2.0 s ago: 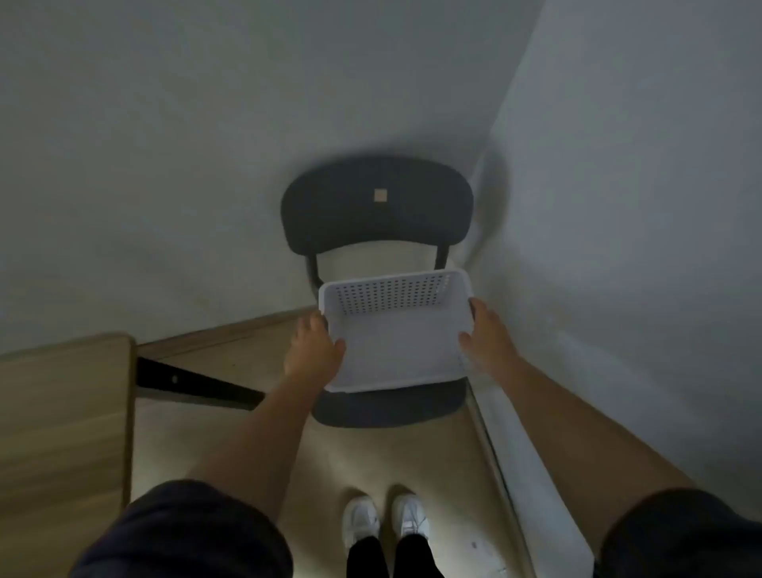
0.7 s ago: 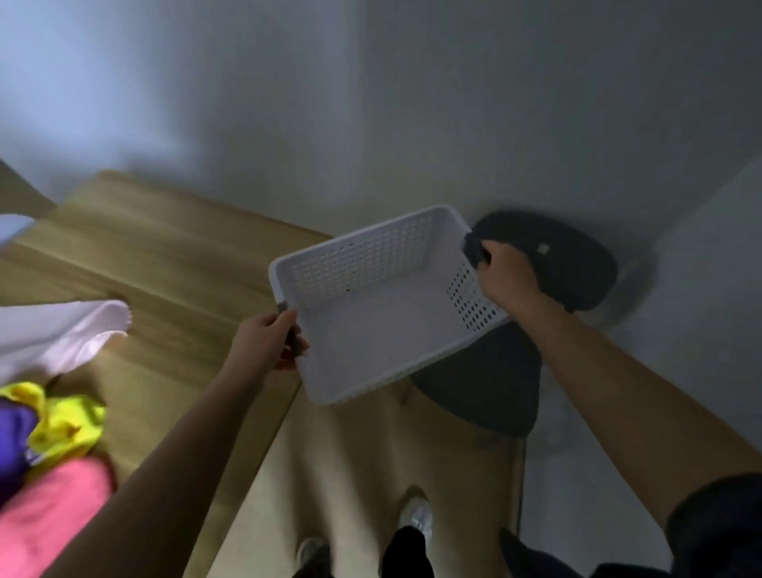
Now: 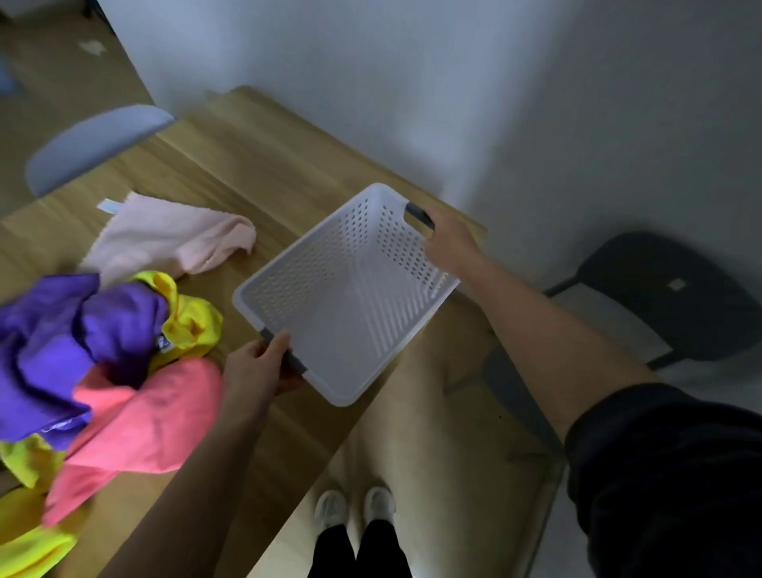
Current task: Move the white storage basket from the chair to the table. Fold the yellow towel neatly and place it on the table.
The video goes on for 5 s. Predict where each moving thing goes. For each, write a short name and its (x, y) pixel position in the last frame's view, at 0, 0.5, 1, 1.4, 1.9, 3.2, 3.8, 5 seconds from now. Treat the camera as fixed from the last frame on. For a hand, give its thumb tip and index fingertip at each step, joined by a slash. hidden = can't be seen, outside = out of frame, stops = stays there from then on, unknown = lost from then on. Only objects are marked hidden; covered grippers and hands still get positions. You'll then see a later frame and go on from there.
white perforated storage basket: (355, 294) (318, 294) (316, 308) stops
left hand: (285, 331)/(291, 338) (246, 340)/(257, 357) (293, 364)/(266, 322) (386, 494)/(399, 451) outside unknown
right hand: (435, 243)/(422, 225) (393, 233)/(379, 209) (395, 296)/(401, 248) (451, 491)/(477, 430) outside unknown

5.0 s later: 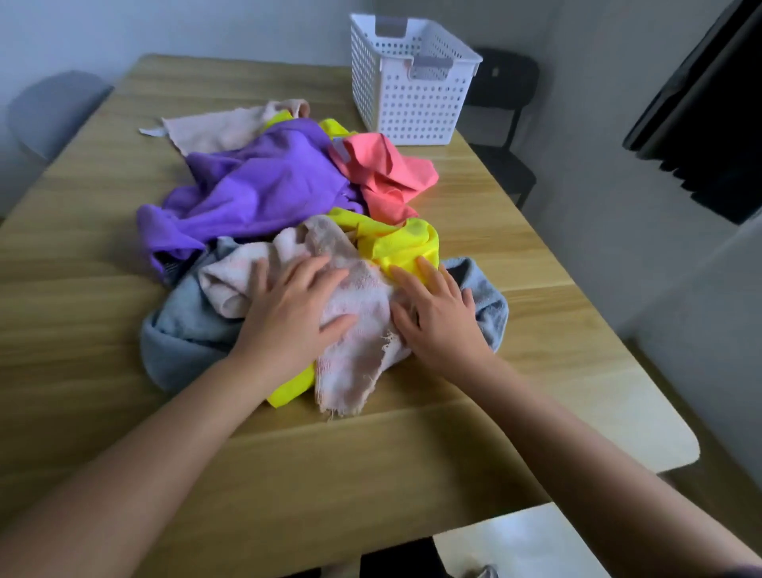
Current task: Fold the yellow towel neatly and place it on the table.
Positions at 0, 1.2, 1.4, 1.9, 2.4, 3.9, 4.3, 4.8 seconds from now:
yellow towel: (400, 247) (400, 247) (400, 247) (400, 247) (370, 246) (352, 300) (344, 303) (315, 308)
pale pink patterned cloth: (333, 304) (333, 304) (333, 304) (277, 283) (269, 263) (214, 257) (174, 272) (174, 272)
left hand: (352, 317)/(340, 275) (292, 284)/(300, 265) (279, 285)/(293, 268) (231, 280)/(242, 265) (253, 293)/(272, 269) (263, 277)/(278, 263) (306, 292)/(301, 290) (298, 291)/(292, 265)
right hand: (392, 302)/(391, 264) (341, 285)/(352, 247) (347, 289)/(344, 258) (364, 276)/(364, 280) (375, 267)/(373, 268) (414, 255)/(399, 251) (386, 247)/(387, 230) (304, 307)/(330, 277)

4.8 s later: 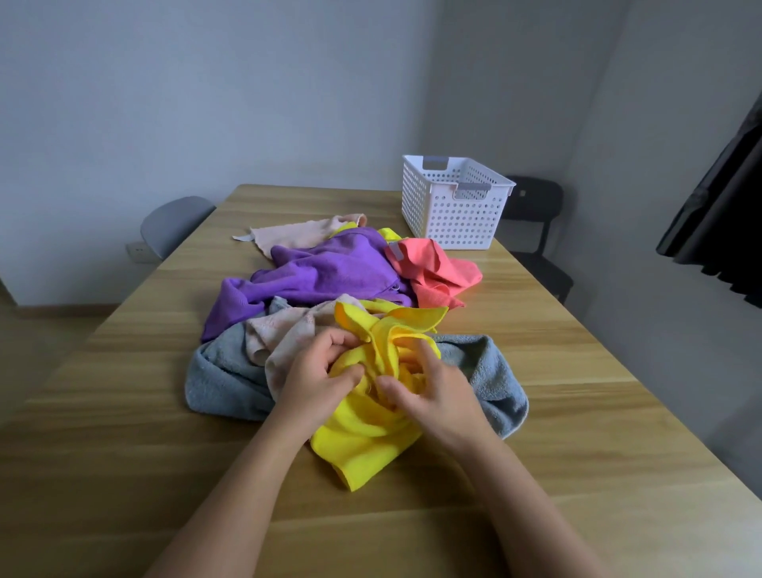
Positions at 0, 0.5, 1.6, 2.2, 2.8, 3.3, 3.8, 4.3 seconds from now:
yellow towel: (375, 387) (383, 385) (395, 390) (390, 358) (396, 354) (397, 336) (397, 401) (394, 454)
left hand: (364, 368)/(362, 343) (317, 362)/(332, 350) (342, 343)/(333, 342) (271, 273)/(267, 310) (246, 234)/(235, 233) (242, 240)/(241, 250) (254, 289)/(256, 312) (299, 394)/(263, 368)
right hand: (375, 379)/(394, 356) (465, 336)/(447, 335) (475, 330)/(457, 337) (516, 296)/(504, 298) (556, 277)/(546, 272) (577, 271)/(575, 285) (539, 308)/(537, 341) (489, 397)/(493, 371)

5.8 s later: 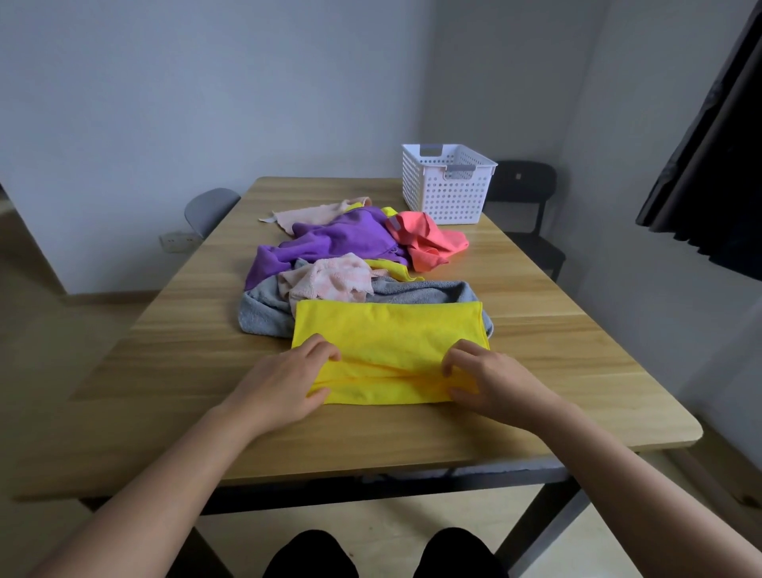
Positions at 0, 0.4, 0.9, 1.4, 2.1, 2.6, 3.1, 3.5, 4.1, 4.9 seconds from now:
yellow towel: (389, 353) (389, 357) (391, 360) (393, 355) (405, 316) (406, 327) (402, 319) (391, 330) (388, 401) (386, 404)
left hand: (334, 389)/(339, 358) (310, 373)/(309, 367) (311, 422)/(309, 397) (293, 428)/(292, 409) (295, 291)/(291, 296) (291, 268)/(288, 273) (270, 253)/(282, 236) (273, 275)/(284, 279) (286, 333)/(294, 332) (300, 345)/(300, 342)
right hand: (449, 387)/(445, 376) (475, 370)/(466, 366) (484, 406)/(472, 376) (492, 387)/(493, 382) (521, 290)/(522, 294) (531, 251)/(529, 260) (525, 252)/(525, 247) (506, 265)/(509, 277) (466, 322)/(471, 320) (464, 342)/(481, 351)

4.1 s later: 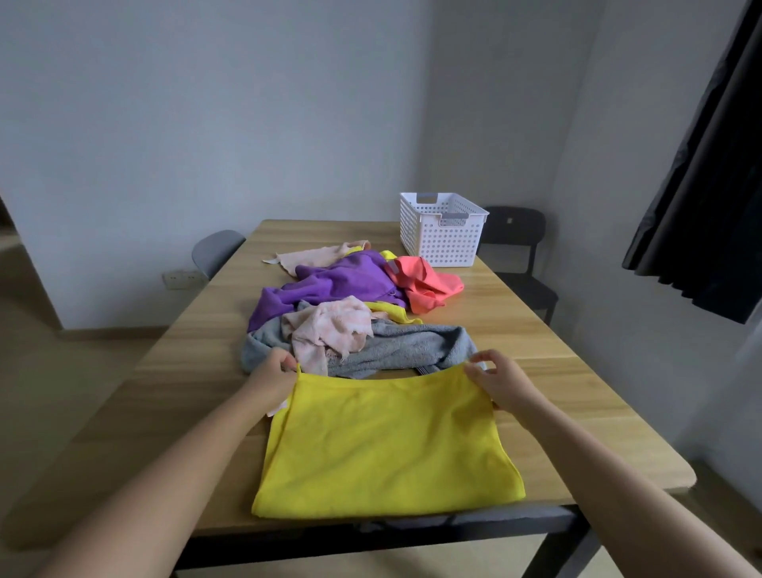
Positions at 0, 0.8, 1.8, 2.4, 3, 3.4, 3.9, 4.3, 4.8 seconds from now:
yellow towel: (387, 445) (385, 448) (385, 415) (389, 389) (384, 362) (383, 368) (393, 381) (390, 388) (396, 392)
left hand: (288, 375)/(296, 374) (302, 386)/(301, 383) (281, 346)/(286, 337) (277, 305)/(267, 326) (274, 281)/(264, 302) (349, 291)/(344, 303) (388, 295)/(384, 304) (383, 295)/(382, 304) (385, 304)/(383, 299)
right hand: (462, 365)/(467, 363) (460, 385)/(478, 394) (477, 345)/(476, 341) (492, 312)/(484, 324) (482, 286)/(473, 298) (422, 288)/(423, 306) (398, 287)/(390, 304) (398, 295)/(385, 307) (424, 293)/(384, 313)

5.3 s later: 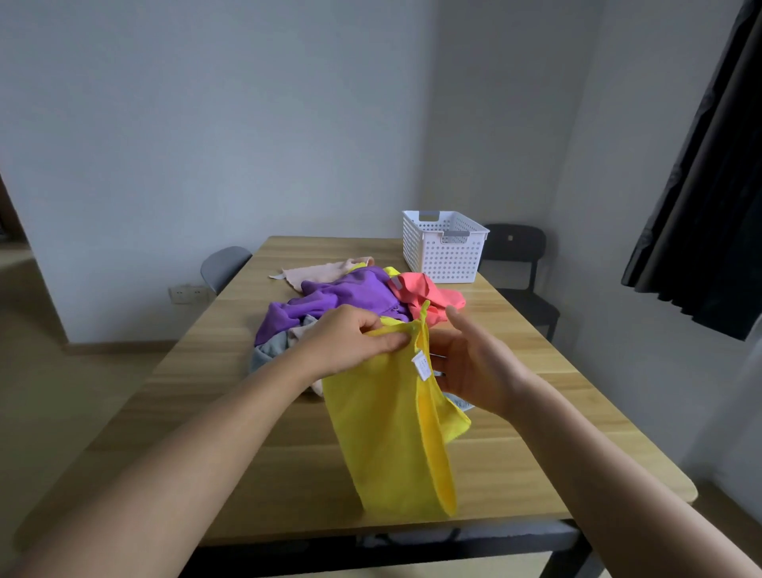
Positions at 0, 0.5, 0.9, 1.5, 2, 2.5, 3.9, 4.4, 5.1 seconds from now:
yellow towel: (393, 420) (383, 421) (384, 377) (393, 404) (393, 444) (398, 442) (395, 449) (391, 440) (385, 439)
left hand: (406, 335)/(364, 345) (402, 357)/(361, 350) (337, 317)/(367, 326) (372, 376)/(374, 360) (361, 412)/(342, 402) (357, 508)/(365, 453) (358, 412)/(347, 397) (365, 402)/(366, 384) (354, 413)/(358, 391)
right hand: (439, 308)/(397, 343) (417, 351)/(411, 358) (429, 328)/(420, 331) (419, 378)/(402, 381) (415, 427)/(422, 414) (420, 415)/(429, 408) (425, 407)/(435, 386) (427, 395)/(442, 367) (413, 410)/(411, 402)

